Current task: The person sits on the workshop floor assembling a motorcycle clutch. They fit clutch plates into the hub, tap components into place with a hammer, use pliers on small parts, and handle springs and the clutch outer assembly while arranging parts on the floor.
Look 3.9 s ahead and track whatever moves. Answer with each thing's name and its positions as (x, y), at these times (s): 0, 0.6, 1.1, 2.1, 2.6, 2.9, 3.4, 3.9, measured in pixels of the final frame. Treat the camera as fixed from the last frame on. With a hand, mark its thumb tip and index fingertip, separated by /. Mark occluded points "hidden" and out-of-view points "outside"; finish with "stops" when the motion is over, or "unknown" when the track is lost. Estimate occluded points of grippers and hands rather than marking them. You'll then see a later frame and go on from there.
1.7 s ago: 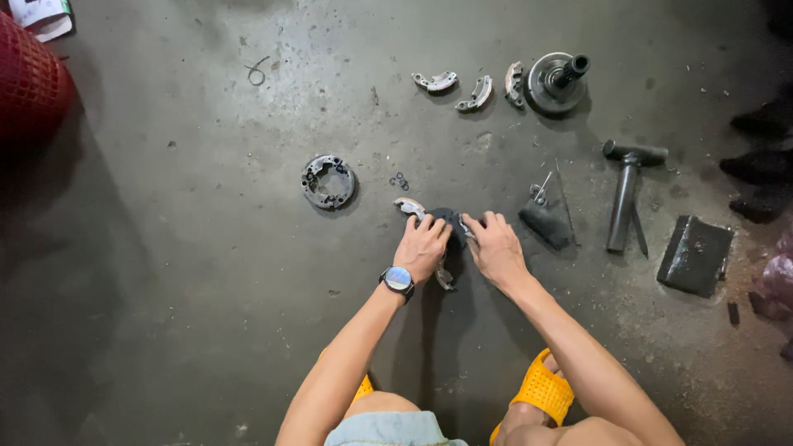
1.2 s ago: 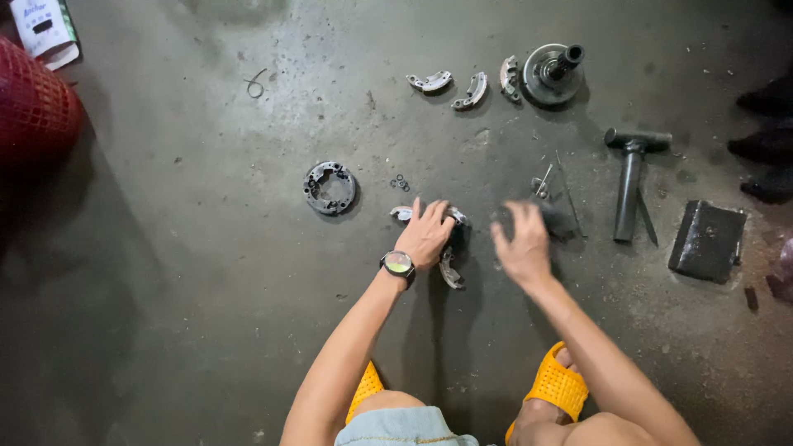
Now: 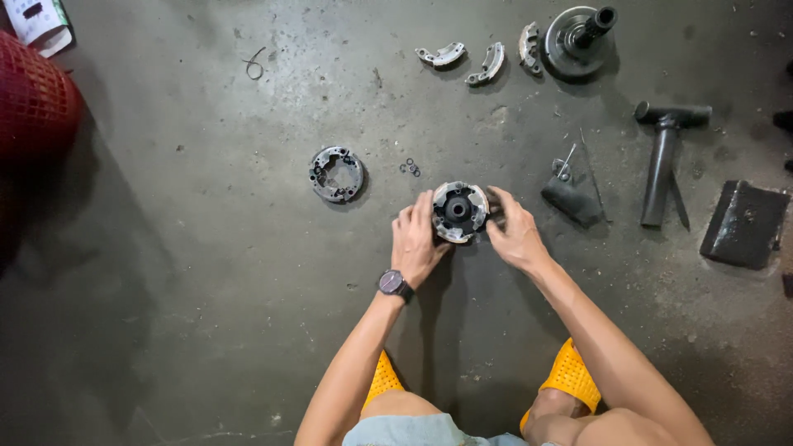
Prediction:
left hand: (447, 248)/(426, 194) (463, 237)/(487, 185) (415, 202)/(458, 182) (432, 203)/(455, 189) (457, 246)/(453, 180) (441, 244)/(420, 200) (435, 241)/(426, 210) (432, 239)/(425, 210)
right hand: (492, 221)/(491, 187) (521, 214)/(521, 189) (521, 206)/(520, 186) (515, 211)/(508, 197) (506, 212)/(502, 201) (479, 204)/(480, 183) (496, 220)/(498, 208) (498, 220)/(497, 208)

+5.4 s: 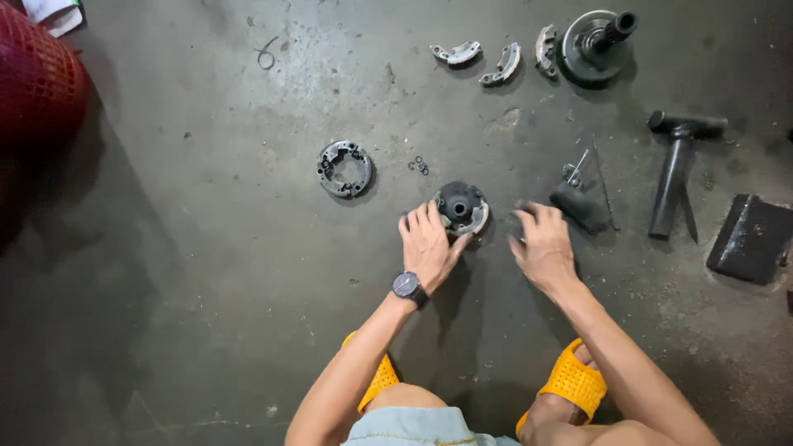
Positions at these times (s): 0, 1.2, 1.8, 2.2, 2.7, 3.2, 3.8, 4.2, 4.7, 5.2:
round clutch hub plate: (461, 208) (450, 217) (459, 213) (460, 209) (472, 209) (477, 208) (480, 210) (481, 210) (478, 219) (440, 226)
curved silver clutch shoe: hidden (497, 225) (517, 234) (529, 240) (527, 242) (499, 235) (500, 211) hidden hidden hidden
left hand: (470, 234)/(430, 198) (439, 240)/(440, 192) (460, 223)/(437, 192) (463, 222)/(433, 209) (456, 241)/(464, 185) (482, 236)/(460, 184) (476, 246)/(460, 189) (472, 246)/(473, 186) (474, 244)/(481, 188) (400, 194)/(462, 187)
right hand: (510, 243)/(513, 213) (492, 235)/(492, 208) (492, 221)/(489, 195) (522, 250)/(532, 220) (524, 255)/(527, 227) (496, 247)/(499, 220) (516, 223)/(517, 194) (531, 222)/(538, 198) (542, 229)/(545, 210) (529, 225)/(525, 210)

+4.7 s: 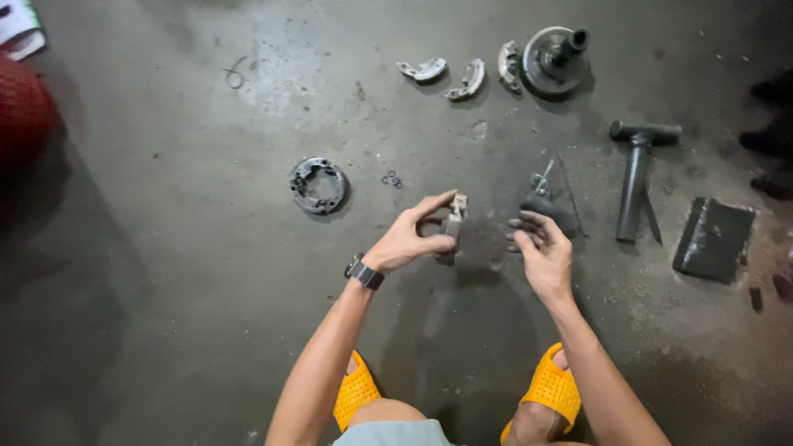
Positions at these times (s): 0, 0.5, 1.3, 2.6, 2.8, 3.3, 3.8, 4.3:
round clutch hub plate: (454, 228) (415, 237) (418, 230) (436, 230) stops
left hand: (451, 252)/(456, 197) (374, 206)/(436, 197) (379, 203)/(424, 198) (432, 262)/(405, 220) (425, 252)/(410, 210) (383, 241)/(373, 218) (383, 210)/(380, 198) (390, 181)/(390, 175)
right hand: (518, 234)/(520, 216) (505, 231)/(501, 217) (496, 234)/(492, 223) (471, 230)/(469, 208) (473, 232)/(473, 214) (405, 186)/(403, 177) (419, 180)/(421, 176) (457, 204)/(457, 197)

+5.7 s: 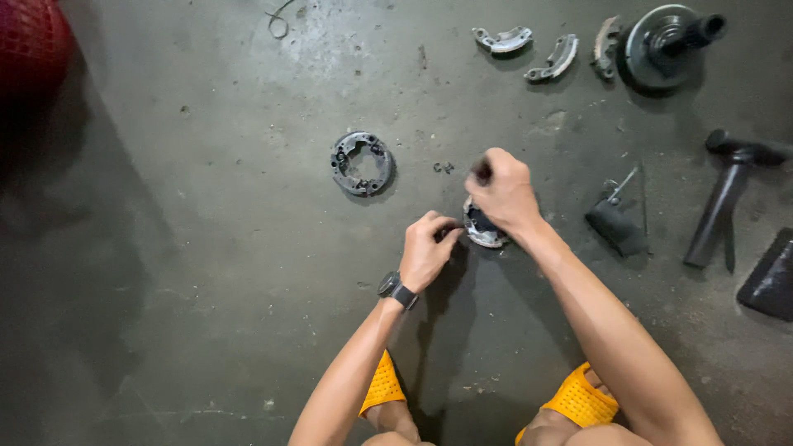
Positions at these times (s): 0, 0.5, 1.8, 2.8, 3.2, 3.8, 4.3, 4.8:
round clutch hub plate: (487, 224) (488, 216) (518, 217) (518, 217) (518, 217) (518, 217) (498, 223) (500, 223)
metal pliers: (611, 195) (611, 195) (611, 195) (509, 217) (500, 214) (500, 216) (533, 258) (533, 238)
small black retaining clip: (437, 167) (437, 167) (458, 175) (499, 193) (506, 205) (510, 209) hidden hidden
left hand: (457, 229)/(456, 222) (461, 225)/(459, 216) (440, 175)/(433, 168) (483, 194)/(484, 189) (491, 207)/(488, 200) (495, 211)/(490, 204) (495, 185)/(490, 183) (502, 190)/(495, 187)
right hand: (471, 176)/(483, 172) (511, 236)/(511, 227) (638, 210)/(646, 204) (526, 219)/(512, 224) (503, 227)/(507, 238) (506, 228)/(506, 239) (540, 260)/(541, 281) (537, 238)/(529, 232)

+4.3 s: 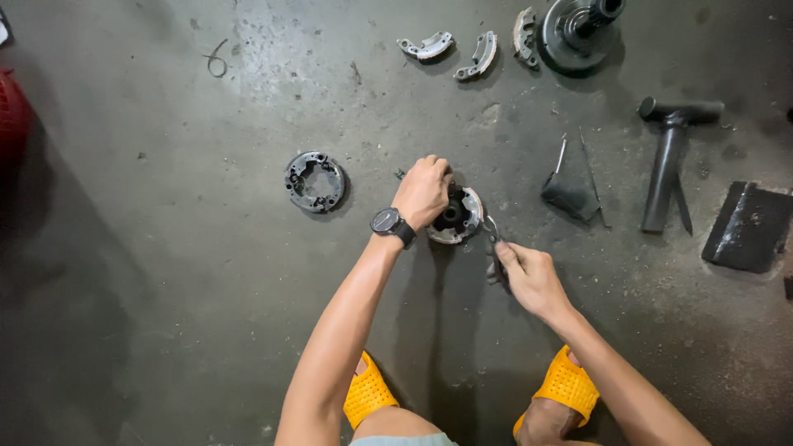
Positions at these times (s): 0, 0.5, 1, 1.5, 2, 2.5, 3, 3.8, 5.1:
round clutch hub plate: (454, 214) (456, 214) (453, 207) (455, 210) (454, 211) (456, 208) (454, 193) stops
metal pliers: (497, 243) (489, 223) (491, 210) (493, 199) (487, 193) (486, 188) (487, 146) (511, 140) (457, 169)
small black retaining clip: (400, 175) (400, 175) (400, 175) (400, 175) (400, 175) (400, 175) (400, 175) (408, 144) (443, 163)
left hand: (448, 176)/(443, 175) (455, 180)/(449, 178) (453, 194)/(453, 179) (456, 198)/(456, 183) (457, 197)/(455, 183) (458, 194)/(457, 178) (463, 230)/(436, 168) (396, 151)/(405, 137) (445, 165)/(437, 159)
right hand: (500, 244)/(508, 264) (490, 224)/(484, 218) (488, 192)/(484, 204) (486, 183)/(489, 202) (482, 184)/(490, 201) (483, 183)/(500, 197) (486, 157)/(495, 169) (495, 159)/(491, 160) (460, 175)/(465, 186)

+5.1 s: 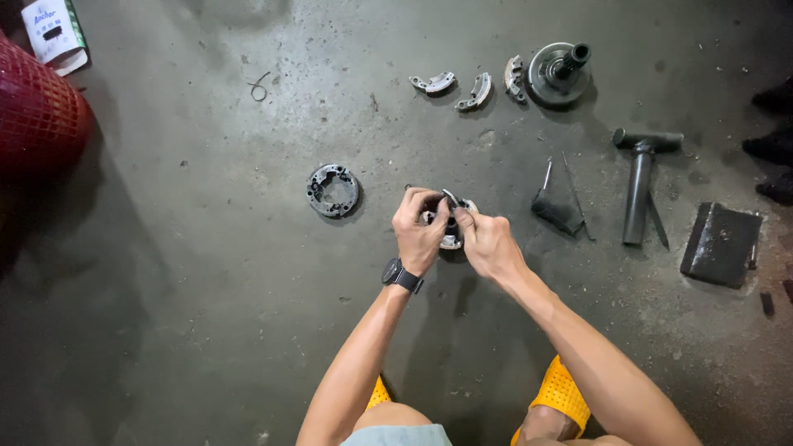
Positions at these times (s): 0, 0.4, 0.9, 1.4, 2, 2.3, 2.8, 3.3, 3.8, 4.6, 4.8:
round clutch hub plate: (450, 223) (450, 223) (451, 227) (449, 225) (452, 236) stops
metal pliers: (455, 206) (477, 203) (479, 192) (490, 199) (496, 222) (497, 226) (495, 222) (485, 246) (483, 234) stops
left hand: (444, 200)/(438, 195) (438, 203)/(435, 199) (429, 250)/(426, 248) (431, 244)/(436, 247) (437, 214)/(431, 214) (447, 209)/(444, 208) (451, 213)/(449, 213) (448, 227)/(450, 216) stops
right hand: (457, 210)/(462, 221) (479, 211)/(480, 216) (479, 203)/(485, 214) (488, 209)/(485, 225) (494, 233)/(488, 241) (495, 237)/(498, 249) (495, 231)/(493, 247) (479, 227)/(475, 243) (475, 218)/(477, 235) stops

